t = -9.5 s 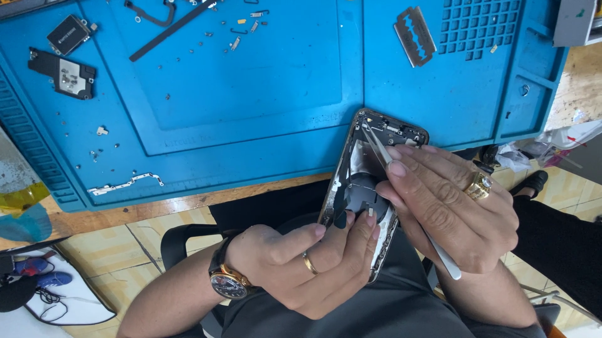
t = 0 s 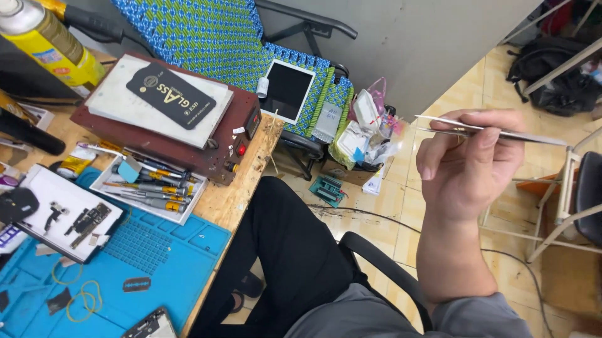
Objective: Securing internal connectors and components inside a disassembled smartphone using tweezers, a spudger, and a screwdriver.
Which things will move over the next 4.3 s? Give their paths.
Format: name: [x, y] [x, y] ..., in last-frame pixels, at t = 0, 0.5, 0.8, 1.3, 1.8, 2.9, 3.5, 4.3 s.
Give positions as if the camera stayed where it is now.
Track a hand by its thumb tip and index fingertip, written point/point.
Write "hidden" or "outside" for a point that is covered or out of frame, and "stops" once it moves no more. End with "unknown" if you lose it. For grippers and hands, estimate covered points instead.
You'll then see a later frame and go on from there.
metal tweezers: [491, 131] [376, 193] [317, 216] [185, 293] [166, 319] [152, 330] outside outside
right hand: [489, 132]/[468, 127] [379, 204]/[366, 184] [321, 224]/[310, 211] [174, 303]/[177, 289] [163, 327]/[155, 315] outside/[142, 326] outside outside

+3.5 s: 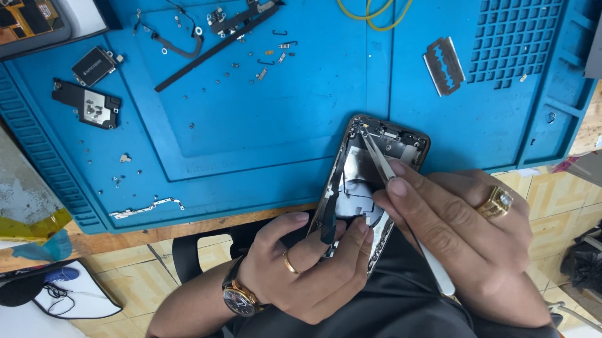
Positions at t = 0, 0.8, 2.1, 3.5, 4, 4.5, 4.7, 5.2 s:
opened smartphone housing: [367, 192] [368, 192] [372, 189] [358, 190] [356, 183] [347, 183] [333, 188] [319, 187]
metal tweezers: [407, 212] [399, 213] [445, 233] [391, 236] [348, 247] [361, 213] [382, 203] [393, 204]
left hand: [363, 254]/[367, 242] [364, 253]/[368, 238] [373, 241]/[372, 244] [342, 249]/[350, 232] [338, 257]/[337, 245] [344, 249]/[340, 238] [330, 258]/[339, 229] [310, 267]/[322, 228]
right hand: [377, 190]/[392, 181] [376, 191]/[386, 185] [415, 222]/[432, 210] [371, 205]/[362, 191] [330, 206]/[325, 180] [336, 187]/[338, 176] [339, 172]/[355, 167] [350, 167]/[362, 162]

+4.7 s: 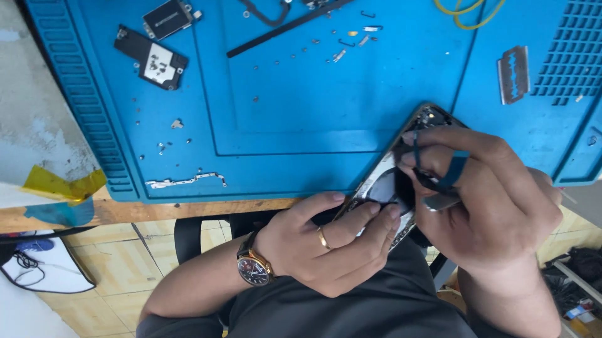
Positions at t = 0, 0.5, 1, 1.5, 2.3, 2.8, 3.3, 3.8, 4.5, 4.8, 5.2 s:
opened smartphone housing: [400, 178] [386, 175] [389, 173] [389, 175] [432, 169] [441, 169] [440, 168] [446, 169] stops
metal tweezers: [451, 199] [467, 201] [480, 203] [474, 225] [588, 272] [473, 167] [481, 165] stops
left hand: [393, 248]/[399, 221] [371, 256]/[382, 218] [370, 253]/[383, 219] [372, 251]/[380, 217] [413, 214]/[412, 215] [435, 190]/[423, 211] [432, 191]/[419, 212] [433, 195]/[431, 201] [429, 187]/[437, 194] [424, 180]/[437, 192] [425, 181]/[435, 193]
right hand: [408, 163]/[423, 161] [424, 158]/[428, 156] [431, 157]/[444, 157] [445, 173]/[445, 155] [566, 260]/[582, 246] [465, 193]/[470, 182] [461, 191]/[477, 174] [469, 202]/[477, 180] [466, 202]/[477, 182] [465, 201]/[476, 183] [466, 202]/[473, 185]

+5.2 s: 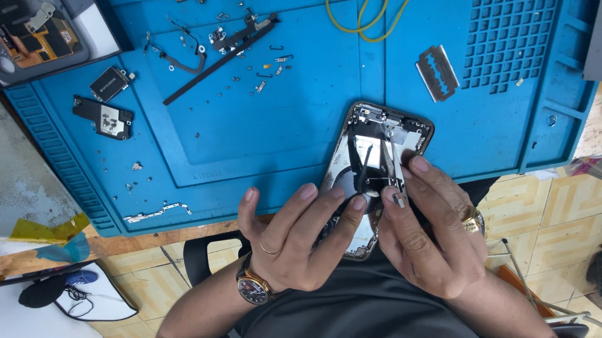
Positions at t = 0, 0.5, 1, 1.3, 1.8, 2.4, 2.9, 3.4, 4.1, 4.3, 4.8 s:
opened smartphone housing: [372, 178] [372, 179] [371, 180] [371, 180] [371, 182] [364, 200] [355, 210] [346, 198] [357, 190] [359, 191] [362, 192]
metal tweezers: [396, 174] [397, 174] [398, 176] [398, 176] [399, 209] outside hidden hidden outside stops
left hand: [357, 191]/[362, 203] [360, 198]/[361, 206] [359, 195]/[359, 206] [360, 203]/[359, 208] [360, 206]/[360, 211] [356, 220]/[368, 226] [354, 235]/[354, 237] [335, 243]/[341, 226] [356, 226]/[350, 221] [360, 239]/[363, 226] [357, 236]/[367, 223]
right hand: [385, 210]/[385, 193] [387, 207]/[389, 194] [385, 208]/[387, 194] [386, 208]/[387, 193] [394, 232]/[390, 216] outside unknown

